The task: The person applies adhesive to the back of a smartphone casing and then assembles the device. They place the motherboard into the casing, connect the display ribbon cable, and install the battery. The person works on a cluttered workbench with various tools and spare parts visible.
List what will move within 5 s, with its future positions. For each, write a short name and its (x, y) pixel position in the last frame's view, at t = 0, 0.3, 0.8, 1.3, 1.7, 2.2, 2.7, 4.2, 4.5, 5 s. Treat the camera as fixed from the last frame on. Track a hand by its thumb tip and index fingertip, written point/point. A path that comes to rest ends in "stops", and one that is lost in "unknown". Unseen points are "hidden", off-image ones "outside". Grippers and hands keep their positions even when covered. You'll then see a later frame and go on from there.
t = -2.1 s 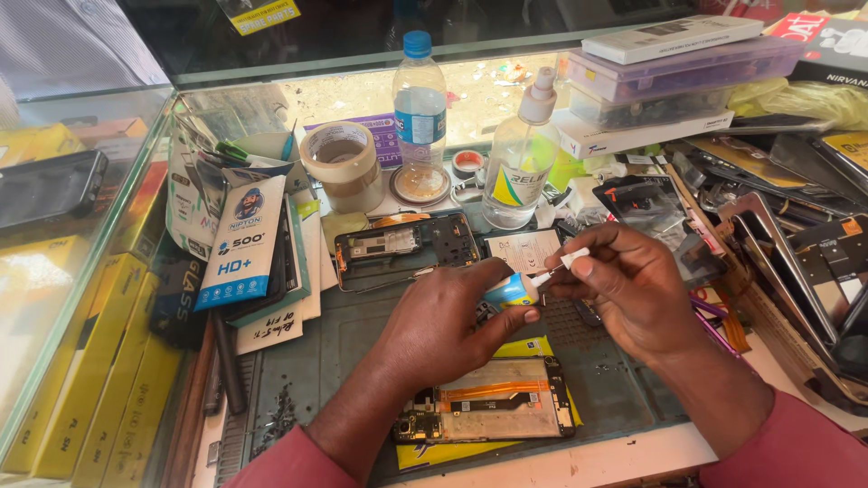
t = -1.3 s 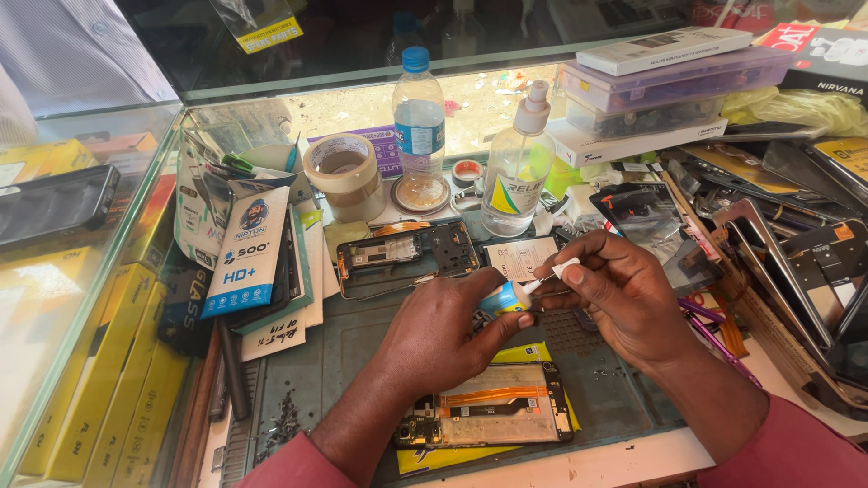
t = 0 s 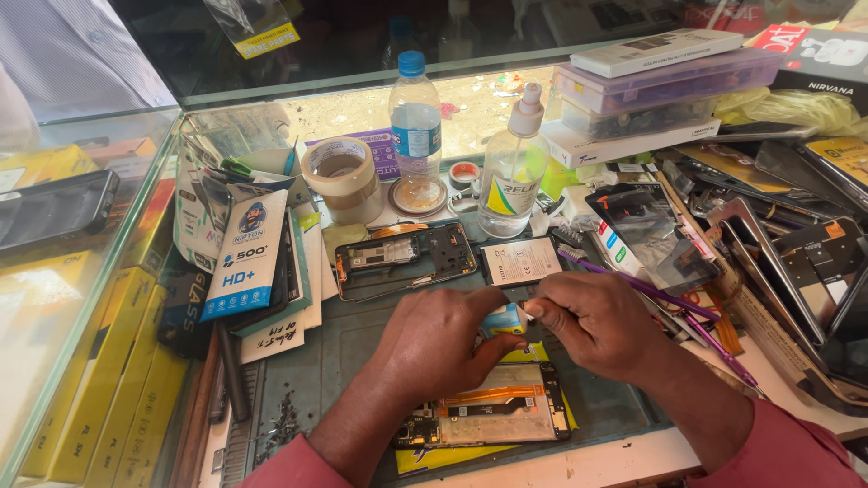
blue glue tube: (500, 319) (508, 308) (584, 200) (561, 202) (544, 206) stops
small white glue cap: (526, 312) (564, 276) (630, 211) (582, 225) (551, 234) stops
open phone chassis with motherboard and orange ribbon cable: (481, 405) (481, 405) (481, 405) (481, 405) (481, 405) (481, 405) (465, 417) (471, 403) (476, 406) (479, 404)
left hand: (517, 345)/(498, 314) (526, 336)/(500, 290) (478, 276)/(470, 270) (480, 284)/(469, 285) (481, 285)/(470, 288) (441, 333)/(436, 309) (377, 461)/(361, 413) (390, 447)/(381, 426) (391, 444)/(382, 423) (435, 484)/(415, 420)
right hand: (528, 307)/(545, 313) (546, 296)/(557, 298) (622, 216)/(627, 200) (581, 237)/(582, 219) (564, 233)/(564, 219) (502, 384)/(491, 362) (464, 449)/(441, 407) (465, 424)/(435, 413) (454, 415)/(437, 408) (507, 388)/(472, 379)

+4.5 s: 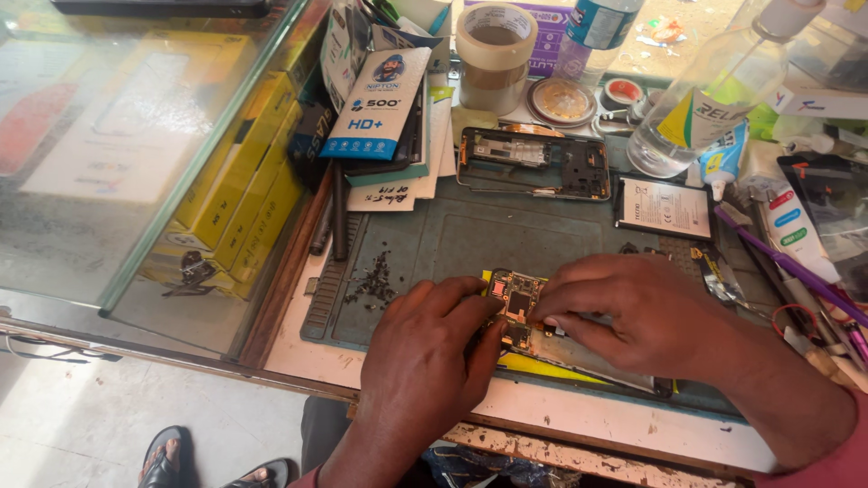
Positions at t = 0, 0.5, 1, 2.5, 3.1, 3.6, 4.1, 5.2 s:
left hand: (495, 330)/(489, 309) (535, 381)/(529, 317) (532, 378)/(525, 325) (512, 366)/(520, 318) (508, 374)/(521, 320) (506, 374)/(520, 322) (513, 368)/(522, 321) (508, 380)/(521, 324)
right hand: (560, 330)/(543, 317) (633, 323)/(596, 302) (667, 375)/(630, 350) (582, 359)/(561, 333) (577, 365)/(544, 334) (620, 329)/(593, 307) (625, 354)/(625, 345) (572, 340)/(576, 325)

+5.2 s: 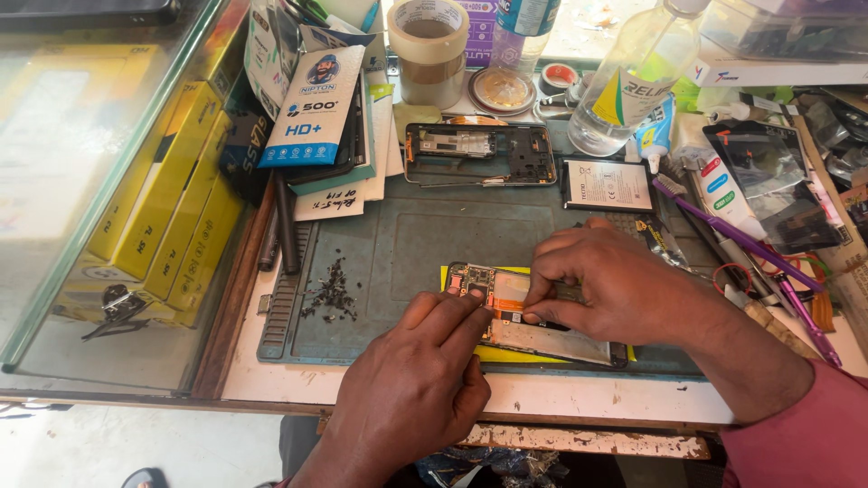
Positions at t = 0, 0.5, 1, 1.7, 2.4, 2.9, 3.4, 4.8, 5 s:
left hand: (473, 372)/(480, 314) (473, 372)/(480, 312) (465, 370)/(481, 304) (472, 362)/(482, 293) (468, 361)/(476, 290) (497, 380)/(494, 313) (514, 398)/(507, 321) (512, 388)/(505, 328) (512, 387)/(505, 329)
right hand: (532, 323)/(535, 308) (523, 321)/(525, 307) (514, 321)/(521, 309) (510, 313)/(513, 274) (508, 322)/(490, 270) (519, 336)/(487, 288) (522, 331)/(493, 285) (629, 214)/(628, 165) (633, 222)/(625, 169)

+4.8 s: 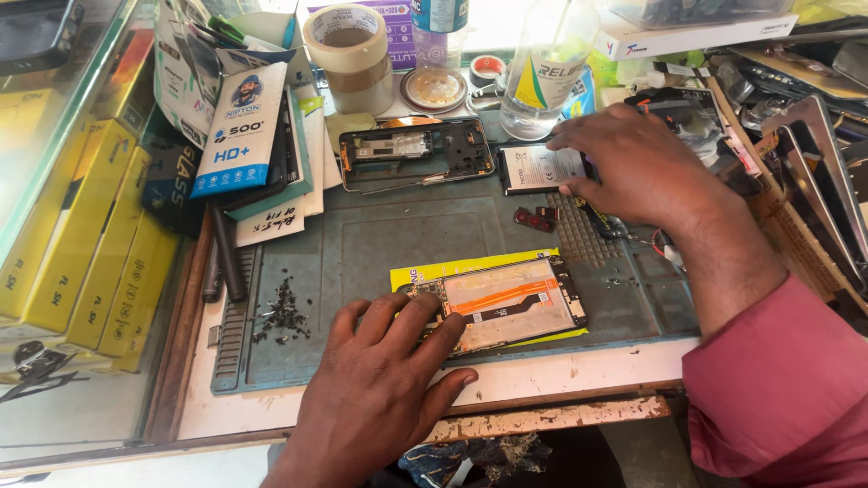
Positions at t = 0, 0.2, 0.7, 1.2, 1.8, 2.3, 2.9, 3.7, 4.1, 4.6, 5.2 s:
white Tecno phone battery: (545, 167) (545, 167) (551, 166) (557, 146) (584, 118) (631, 89) (629, 132) (530, 298) (521, 300) (517, 305) (513, 306)
left hand: (467, 378)/(454, 320) (467, 376)/(454, 321) (465, 378)/(453, 322) (466, 379)/(456, 322) (464, 379)/(453, 326) (465, 379)/(453, 325) (461, 378)/(452, 325) (459, 375)/(450, 324) (458, 375)/(451, 321) (452, 373)/(446, 319) (445, 367)/(437, 317)
right hand: (565, 191)/(557, 144) (572, 198)/(557, 149) (573, 202)/(559, 139) (577, 184)/(595, 147) (597, 158)/(631, 137) (634, 135)/(656, 115) (664, 168)/(661, 128) (568, 341)/(531, 247) (559, 339)/(520, 259) (552, 343)/(515, 262) (552, 343)/(511, 263)

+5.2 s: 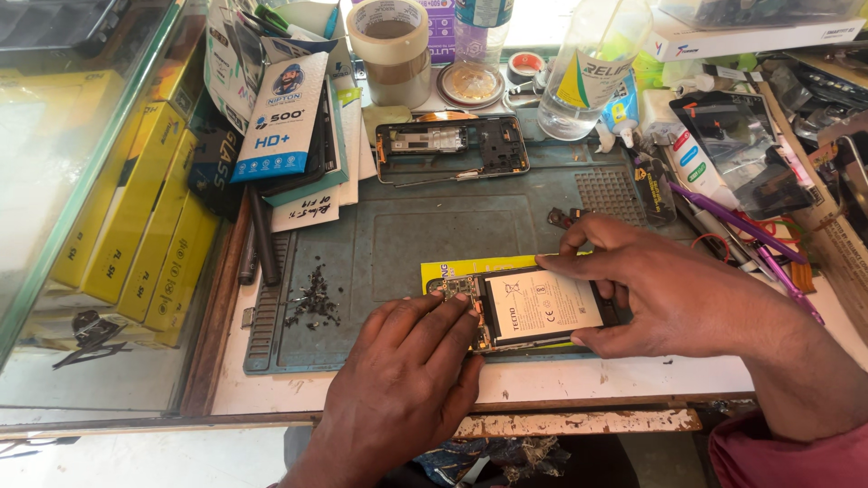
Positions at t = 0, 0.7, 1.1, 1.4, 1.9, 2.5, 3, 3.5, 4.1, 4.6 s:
open phone chassis with motherboard and orange ribbon cable: (515, 312) (517, 312) (518, 313) (519, 314) (517, 311) (513, 310) (520, 313) (521, 313) (547, 298) (543, 289)
white Tecno phone battery: (542, 305) (539, 305) (539, 305) (538, 306) (547, 304) (547, 304) (547, 304) (547, 304) (547, 304) (583, 287)
flat yellow card: (505, 302) (505, 302) (505, 302) (505, 302) (505, 302) (505, 302) (505, 302) (505, 302) (505, 302) (545, 288)
left hand: (474, 363)/(468, 313) (470, 363)/(467, 319) (471, 364)/(469, 315) (472, 366)/(470, 313) (475, 368)/(471, 316) (473, 365)/(470, 316) (483, 356)/(439, 275) (493, 359)/(435, 260) (519, 339)/(470, 251) (564, 375)/(558, 278)
right hand: (582, 345)/(542, 262) (577, 321)/(547, 265) (576, 322)/(547, 269) (586, 326)/(558, 266) (592, 326)/(571, 253) (606, 333)/(579, 259) (591, 341)/(575, 269) (616, 342)/(606, 240) (695, 324)/(694, 265) (659, 299)/(643, 268)

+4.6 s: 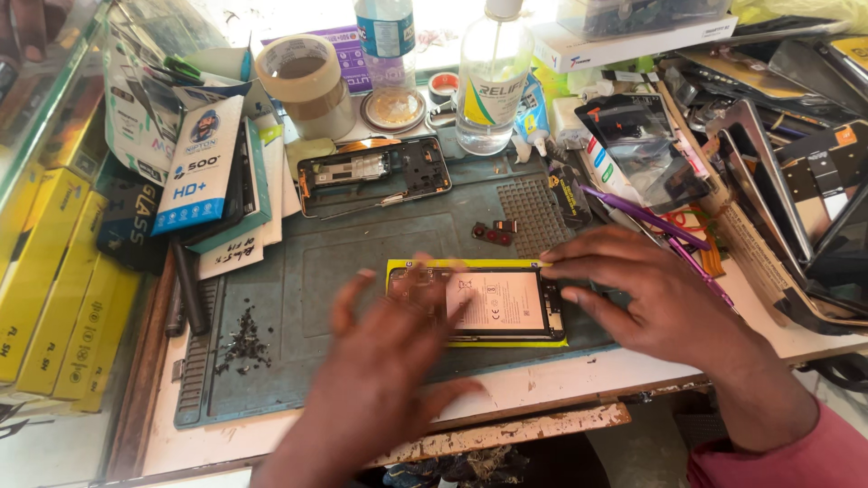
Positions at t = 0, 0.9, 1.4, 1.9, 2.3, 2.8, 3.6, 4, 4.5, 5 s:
white Tecno phone battery: (496, 301) (490, 298) (490, 301) (492, 302) (492, 303) (495, 304) (502, 301) (576, 258) (606, 417) (611, 437)
left hand: (482, 391)/(465, 297) (512, 427)/(494, 333) (514, 431)/(495, 333) (470, 362)/(418, 272) (468, 356)/(405, 272) (467, 357)/(407, 273) (465, 358)/(402, 273) (468, 359)/(410, 273) (595, 450)/(586, 420) (597, 454)/(603, 432)
right hand: (568, 303)/(550, 275) (562, 283)/(537, 262) (534, 311)/(534, 267) (528, 350)/(544, 265) (532, 353)/(545, 264) (531, 355)/(541, 264) (538, 301)/(537, 276) (620, 280)/(628, 251) (644, 457)/(643, 425) (655, 480)/(638, 443)

